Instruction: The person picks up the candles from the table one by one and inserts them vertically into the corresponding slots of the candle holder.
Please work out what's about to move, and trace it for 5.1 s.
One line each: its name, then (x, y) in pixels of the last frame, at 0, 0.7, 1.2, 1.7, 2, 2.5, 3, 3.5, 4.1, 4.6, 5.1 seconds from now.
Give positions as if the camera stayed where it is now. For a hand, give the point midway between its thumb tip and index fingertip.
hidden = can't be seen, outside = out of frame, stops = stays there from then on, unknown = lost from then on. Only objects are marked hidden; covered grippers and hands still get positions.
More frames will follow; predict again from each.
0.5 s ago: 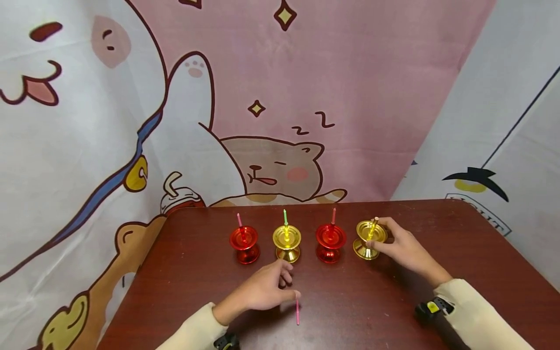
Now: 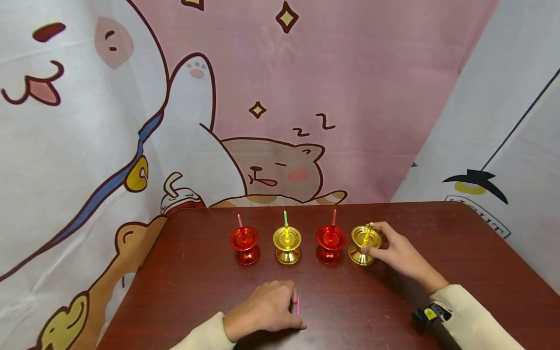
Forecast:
pink candle: (298, 308) (304, 303) (314, 285) (332, 269) (347, 254) (362, 241) (368, 220) (370, 212) (375, 216) stops
left hand: (306, 318) (304, 309) (316, 290) (331, 272) (348, 258) (369, 243) (376, 224) (380, 215) (383, 218) (383, 220) (381, 230)

